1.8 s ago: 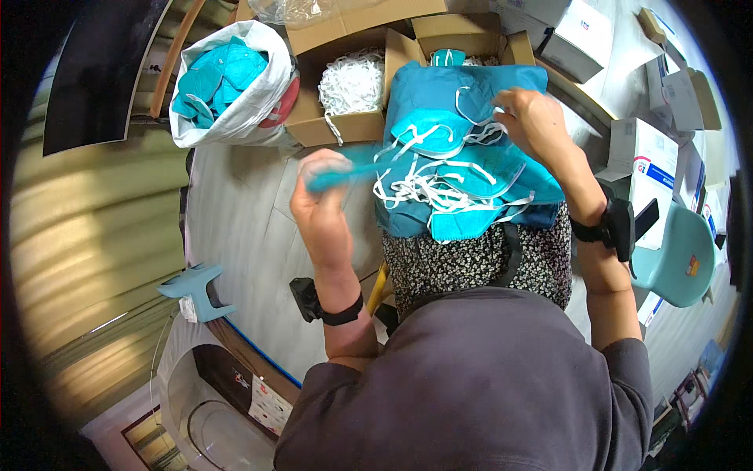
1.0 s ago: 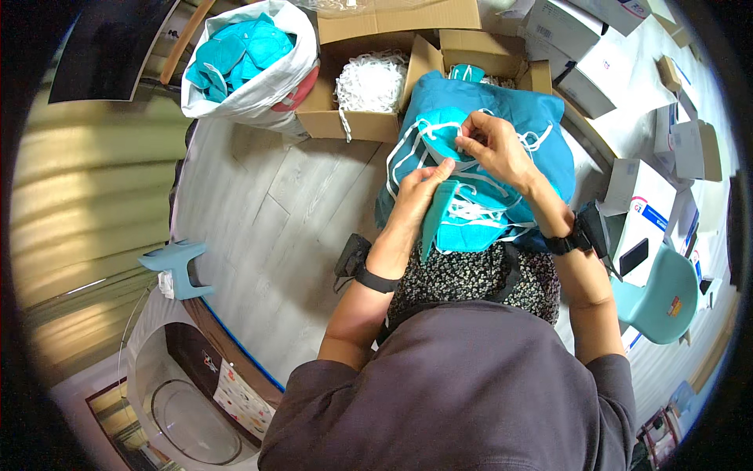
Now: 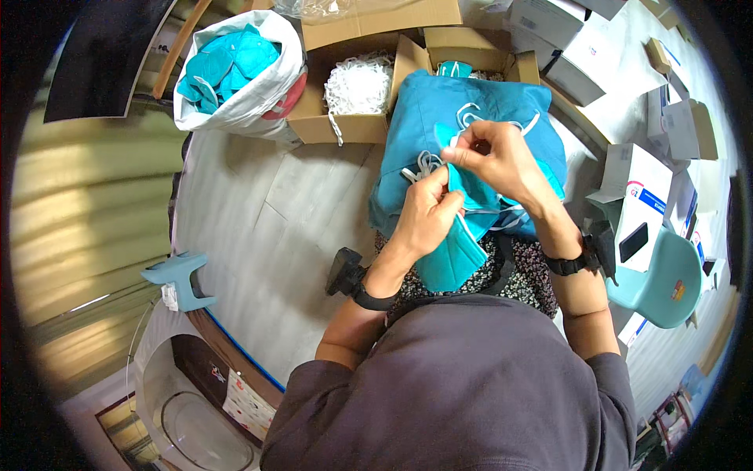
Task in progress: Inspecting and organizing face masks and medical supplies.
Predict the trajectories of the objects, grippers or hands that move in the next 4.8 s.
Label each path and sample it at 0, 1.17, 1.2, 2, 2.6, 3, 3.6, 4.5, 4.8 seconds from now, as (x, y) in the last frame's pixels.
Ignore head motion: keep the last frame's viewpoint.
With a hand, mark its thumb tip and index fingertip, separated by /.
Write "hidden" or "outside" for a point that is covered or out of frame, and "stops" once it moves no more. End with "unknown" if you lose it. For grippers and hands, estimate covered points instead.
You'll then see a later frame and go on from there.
teal folded face mask: (448, 259) (433, 241) (434, 241) (449, 225) (366, 223) (428, 275) (451, 285) (416, 273) (416, 264)
teal folded face mask: (468, 179) (454, 139) (451, 138) (407, 127) (345, 154) (442, 255) (470, 266) (421, 256) (444, 249)
teal folded face mask: (476, 179) (476, 179) (476, 179) (476, 179) (476, 179) (464, 172) (458, 178) (479, 185) (459, 147)
left hand: (454, 193)/(463, 187) (439, 175)/(437, 170) (437, 175)/(435, 171) (426, 155)/(427, 151) (335, 169)/(336, 156) (455, 196)/(452, 214) (469, 192)/(464, 218) (441, 189)/(446, 220) (454, 191)/(452, 182)
right hand: (450, 150)/(465, 156) (469, 136)/(470, 119) (469, 133)/(475, 113) (455, 162)/(461, 152) (511, 161)/(509, 147) (490, 152)/(500, 150) (511, 127)/(514, 120) (486, 163)/(481, 147) (476, 146)/(476, 125)

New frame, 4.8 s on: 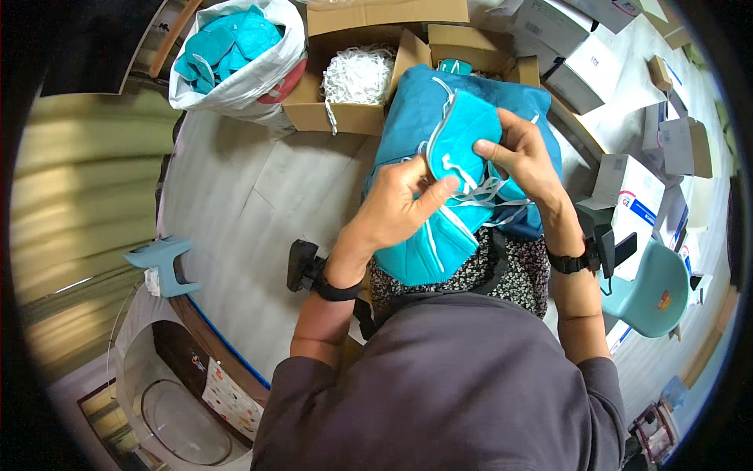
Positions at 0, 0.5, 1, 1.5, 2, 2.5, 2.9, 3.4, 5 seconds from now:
teal folded face mask: (409, 257) (425, 253) (431, 222) (376, 227) (364, 250) (441, 285) (442, 289) (428, 282) hidden
teal folded face mask: (445, 239) (452, 233) (440, 196) (385, 202) (376, 243) (472, 275) (470, 280) (458, 276) hidden
teal folded face mask: (464, 139) (443, 144) (404, 110) (353, 118) (386, 225) (495, 258) (493, 267) (478, 262) hidden
teal folded face mask: (540, 186) (540, 186) (540, 186) (540, 186) (515, 174) (492, 183) (489, 198) (483, 211) (503, 230)
left hand: (453, 184)/(451, 176) (431, 173)/(435, 175) (397, 147)/(402, 142) (341, 154)/(340, 140) (362, 176)/(384, 197) (511, 211)/(484, 212) (484, 201)/(465, 221) (478, 204)/(465, 212) (467, 251)/(489, 236)
right hand: (476, 141)/(478, 122) (495, 122)/(496, 116) (444, 167)/(450, 155) (491, 116)/(490, 102) (529, 206)/(531, 193) (497, 196)/(497, 192) (541, 123)/(538, 123) (473, 180)/(479, 176) (510, 165)/(501, 192)

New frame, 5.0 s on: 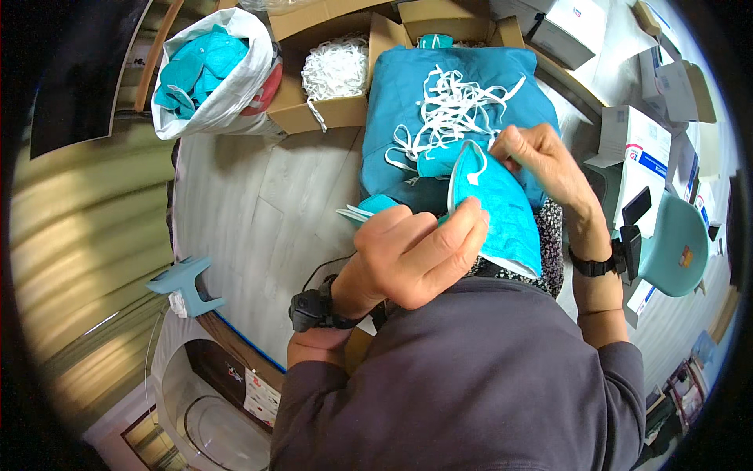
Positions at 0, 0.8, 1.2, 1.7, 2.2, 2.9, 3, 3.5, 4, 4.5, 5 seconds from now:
teal folded face mask: (497, 210) (502, 233) (452, 245) (412, 219) (453, 207) hidden hidden hidden hidden hidden hidden
teal folded face mask: (440, 160) (440, 160) (463, 133) (429, 115) (420, 128) (459, 173) (459, 174) (496, 178) (501, 224) (488, 214) (492, 237)
left hand: (458, 238)/(478, 221) (487, 251)/(493, 240) (416, 213)/(399, 235) (400, 176)/(400, 185) (446, 159)/(443, 150) (447, 169)/(442, 169) (449, 168)/(441, 168) (459, 191)/(468, 173) (457, 220)/(460, 215) (462, 251)/(478, 235) (466, 255)/(485, 240)
right hand: (497, 136)/(494, 166) (467, 198)/(482, 198) (496, 112)/(498, 102) (457, 151)/(450, 113) (434, 148)/(436, 149) (440, 142)/(452, 139) (435, 143)/(446, 141) (499, 100)/(506, 119) (477, 200)/(488, 200) (488, 187)/(469, 154) (472, 177)/(482, 185)

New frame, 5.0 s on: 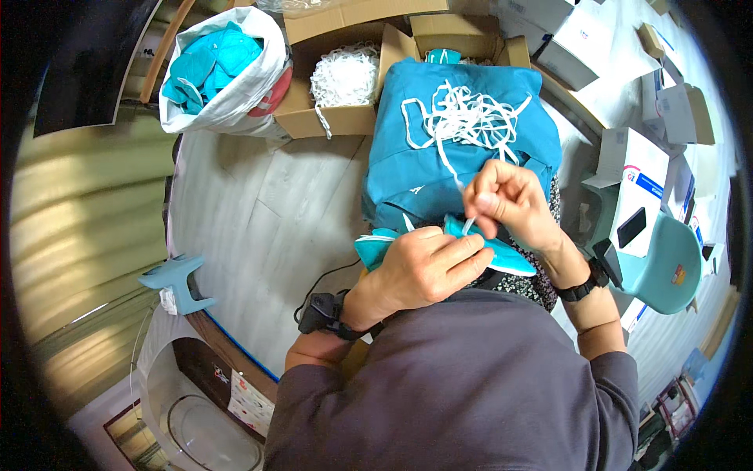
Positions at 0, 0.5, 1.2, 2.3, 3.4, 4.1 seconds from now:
teal folded face mask: (494, 250) (476, 231) (478, 237) hidden hidden hidden
bunch of white elastic straps: (468, 119) (468, 119) (398, 102) hidden hidden hidden
left hand: (467, 267)/(486, 253) (438, 228)/(434, 217) (475, 239)/(476, 203) (230, 64)/(208, 49) (217, 63)/(193, 64) (437, 105)/(426, 89)
right hand: (477, 192)/(486, 200) (512, 116)/(515, 102) (422, 120)/(420, 117) (510, 96)/(505, 93) outside outside

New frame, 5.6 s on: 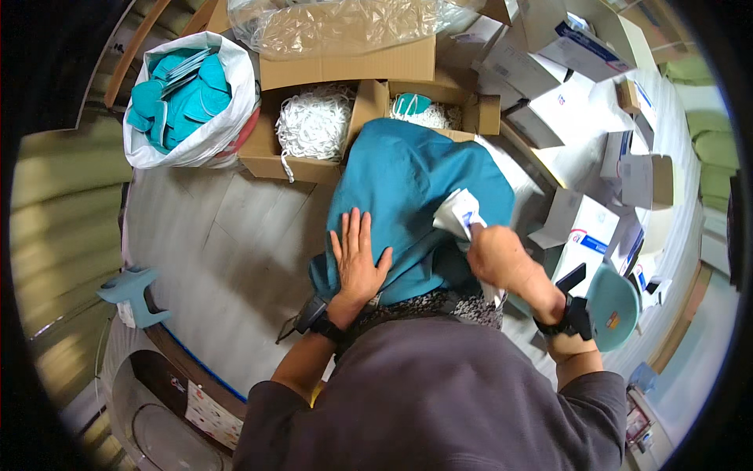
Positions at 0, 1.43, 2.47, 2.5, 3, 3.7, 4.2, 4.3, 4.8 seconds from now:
stack of white mask packets: (466, 226) (409, 290) (404, 252) (404, 252) (401, 269) (410, 261) (404, 256) (403, 256) (402, 268)
left hand: (387, 249)/(365, 215) (387, 281)/(402, 271) (415, 241)/(423, 193) (416, 241)/(423, 195) (430, 246)/(424, 238) (434, 335)/(430, 338) (405, 202)/(402, 185) (405, 206)/(404, 193) (428, 239)/(422, 235)
right hand: (473, 251)/(480, 242) (505, 291)/(515, 291) (452, 244)/(455, 234) (450, 238)/(454, 226) (437, 234)/(442, 237) (434, 225)/(444, 230) (439, 222)/(448, 226) (443, 221)/(451, 223) (435, 232)/(434, 235)

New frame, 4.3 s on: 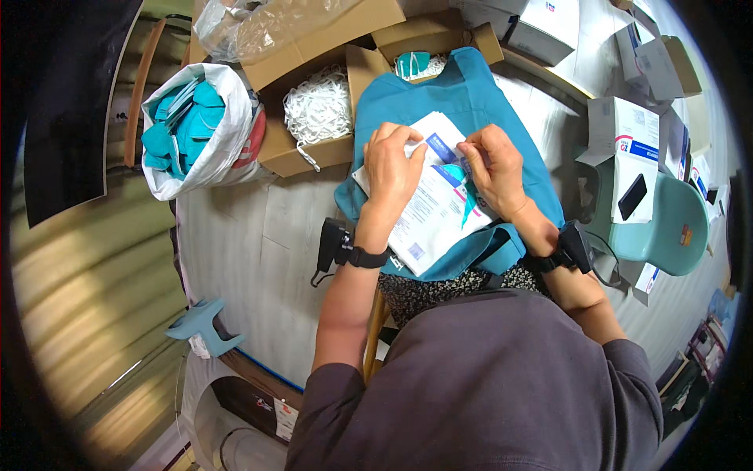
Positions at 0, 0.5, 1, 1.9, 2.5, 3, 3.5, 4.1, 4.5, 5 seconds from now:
stack of white mask packets: (429, 195) (429, 207) (434, 191) (431, 201) (430, 188) (432, 206) (433, 202) (444, 225) (477, 207) (460, 202)
left hand: (421, 146)/(414, 132) (453, 172)/(445, 169) (469, 283)/(463, 286) (433, 162)/(425, 152) (467, 208)/(471, 208) (419, 192)/(421, 194) (439, 139)/(433, 130) (455, 171)/(448, 172) (501, 327)/(492, 331) (475, 233)/(435, 153)
right hand: (462, 146)/(472, 147) (457, 160)/(459, 165) (469, 150)/(483, 153) (467, 147)/(477, 143) (450, 158)/(461, 165) (457, 156)/(463, 158) (467, 149)/(478, 145) (453, 147)/(473, 156) (471, 125)/(486, 133) (470, 120)/(484, 128)

